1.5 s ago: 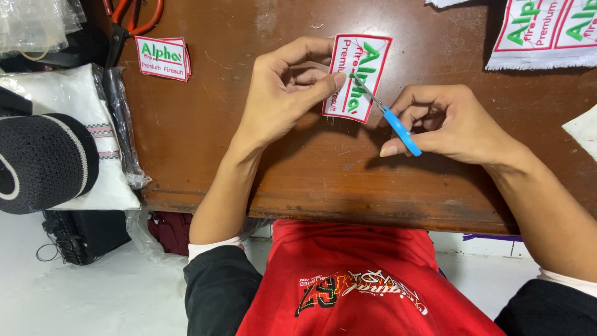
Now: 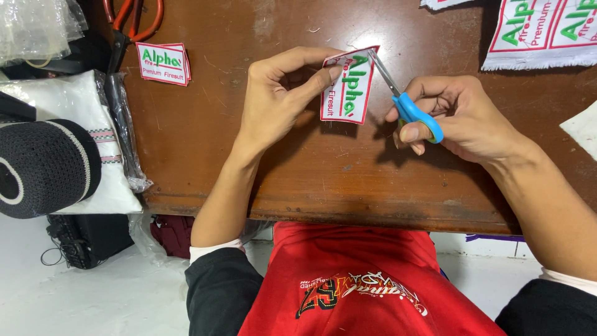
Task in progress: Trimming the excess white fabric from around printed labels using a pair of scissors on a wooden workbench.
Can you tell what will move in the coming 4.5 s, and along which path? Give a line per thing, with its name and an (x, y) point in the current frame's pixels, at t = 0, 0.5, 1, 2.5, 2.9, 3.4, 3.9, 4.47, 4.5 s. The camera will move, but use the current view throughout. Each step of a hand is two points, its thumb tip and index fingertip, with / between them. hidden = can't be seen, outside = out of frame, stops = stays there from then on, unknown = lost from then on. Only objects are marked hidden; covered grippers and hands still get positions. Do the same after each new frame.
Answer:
white Alpha label with red border: (348, 86) (351, 95) (381, 101) (380, 92) (381, 99) (377, 97) (374, 109) (342, 89) (341, 89)
small blue-handled scissors: (399, 98) (435, 57) (441, 59) (425, 77) (434, 68) (427, 72) (426, 69) (386, 113) (386, 112)
left hand: (337, 72)/(341, 58) (342, 80)/(344, 63) (384, 91)/(384, 75) (390, 99)/(389, 91) (379, 92)/(377, 83) (391, 93)/(388, 84) (378, 96)/(379, 86) (346, 66)/(344, 62) (346, 67)/(344, 63)
right hand: (402, 137)/(395, 122) (404, 98)/(429, 73) (401, 92)/(439, 75) (395, 96)/(431, 77) (394, 94)/(430, 74) (392, 98)/(428, 79) (390, 96)/(425, 77) (387, 157)/(386, 138) (388, 156)/(386, 138)

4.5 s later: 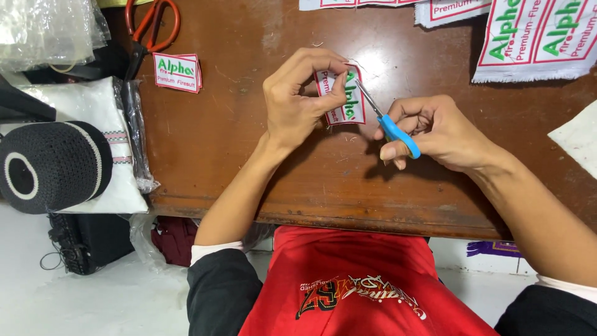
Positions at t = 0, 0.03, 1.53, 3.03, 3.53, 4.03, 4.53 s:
white Alpha label with red border: (341, 95) (341, 95) (347, 96) (356, 98) (386, 90) (381, 95) (377, 100)
small blue-handled scissors: (382, 119) (382, 118) (380, 114) (432, 78) (438, 64) (429, 78) (412, 99)
left hand: (346, 75)/(343, 71) (346, 76)/(344, 72) (345, 76)/(345, 72) (350, 79)/(351, 68) (337, 79)/(345, 76) (377, 100)/(370, 82) (372, 92)/(370, 86)
right hand: (384, 159)/(383, 143) (384, 158)/(383, 142) (384, 148)/(377, 139) (390, 109)/(423, 90) (402, 88)/(441, 75) (395, 97)/(429, 87) (389, 105)/(420, 95)

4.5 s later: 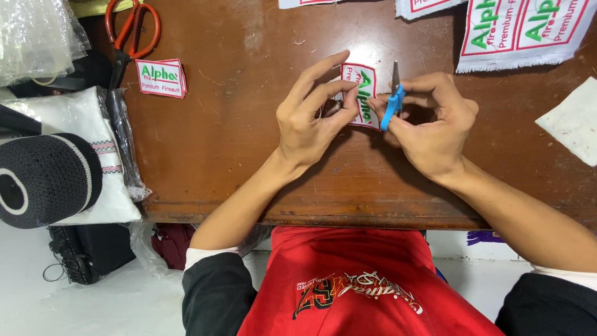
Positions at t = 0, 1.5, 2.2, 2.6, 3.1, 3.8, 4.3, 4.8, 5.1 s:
white Alpha label with red border: (360, 95) (366, 88) (386, 106) (385, 112) (385, 112) (381, 113) (368, 83) (370, 73) (371, 72)
small blue-handled scissors: (396, 92) (424, 60) (409, 58) (399, 68) (399, 68) (392, 73) (423, 80) (364, 107) (365, 107)
left hand: (354, 88)/(352, 82) (319, 90)/(330, 50) (357, 100)/(362, 81) (357, 109)/(355, 91) (355, 109)/(358, 92) (354, 100)/(349, 96) (331, 79)/(329, 74) stops
right hand: (373, 100)/(403, 88) (381, 88)/(419, 76) (377, 97)/(408, 77) (372, 104)/(401, 79) (372, 102)/(400, 78) (372, 103)/(397, 82) (385, 117)/(422, 83) (359, 137)/(368, 135) (361, 137)/(366, 136)

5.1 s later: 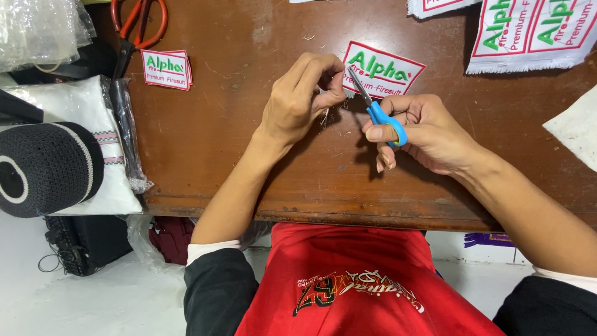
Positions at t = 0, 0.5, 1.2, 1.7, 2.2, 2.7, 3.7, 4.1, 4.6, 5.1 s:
white Alpha label with red border: (382, 71) (384, 65) (383, 60) (382, 56) (381, 56) (380, 55) (382, 93) (383, 121) (385, 104) (379, 115)
small blue-handled scissors: (374, 106) (374, 106) (373, 105) (372, 105) (370, 106) (371, 108) (411, 68) (413, 63) (424, 65) (411, 71)
left hand: (339, 74)/(339, 70) (340, 74)/(339, 70) (338, 73)/(338, 70) (337, 72)/(336, 70) (340, 74)/(336, 71) (339, 75)/(336, 71) (361, 96)/(358, 91) (358, 104)/(358, 99) (368, 97)/(361, 76) (367, 102)/(364, 83)
right hand: (369, 137)/(374, 135) (369, 136)/(370, 133) (369, 133)/(362, 128) (368, 135)/(364, 130) (367, 137)/(369, 131) (367, 140)/(368, 132) (378, 100)/(407, 80) (387, 103)/(408, 79) (390, 88)/(428, 67) (378, 101)/(414, 80)

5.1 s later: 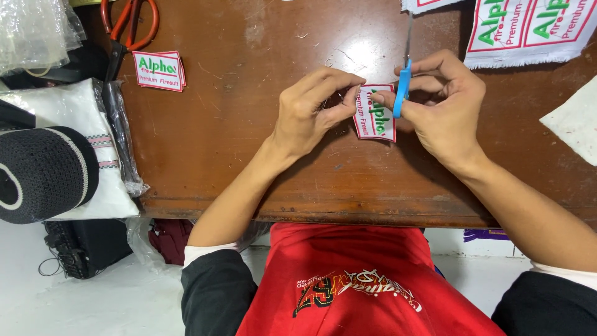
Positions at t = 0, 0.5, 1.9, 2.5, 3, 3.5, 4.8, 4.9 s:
white Alpha label with red border: (375, 112) (376, 112) (376, 114) (369, 106) (350, 100) (351, 98) (350, 91) (351, 91)
small blue-handled scissors: (406, 67) (407, 67) (402, 71) (415, 62) (371, 108) (369, 108) (363, 108) (363, 107)
left hand: (362, 99)/(359, 80) (363, 95)/(361, 80) (357, 89)/(354, 84) (348, 82)/(344, 74) (333, 70)/(332, 66) (338, 74)/(335, 70) (338, 75)/(331, 71) (337, 74)/(330, 70)
right hand: (373, 98)/(409, 76) (374, 96)/(410, 75) (373, 98)/(408, 77) (382, 88)/(416, 67) (366, 139)/(373, 138) (365, 139)/(365, 136) (357, 143)/(357, 132) (357, 143)/(359, 132)

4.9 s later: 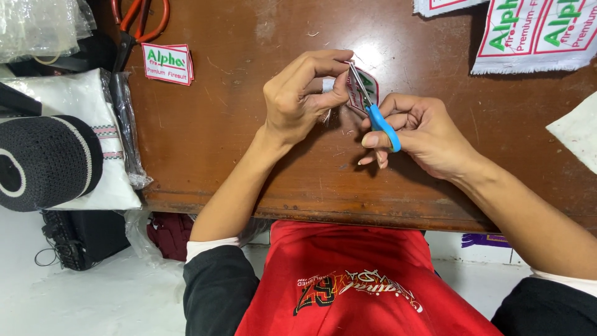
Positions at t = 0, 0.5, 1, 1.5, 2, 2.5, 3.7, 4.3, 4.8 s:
small blue-handled scissors: (372, 108) (374, 108) (380, 113) (387, 115) (379, 113) (379, 110) (378, 113) (379, 109) (379, 108)
right hand: (365, 143)/(367, 133) (367, 143)/(372, 131) (376, 152)/(382, 140) (382, 155)/(390, 142) (375, 150)/(382, 144) (376, 144)/(378, 140) (374, 148)/(372, 141) (379, 141)/(367, 136) (380, 140)/(368, 135)

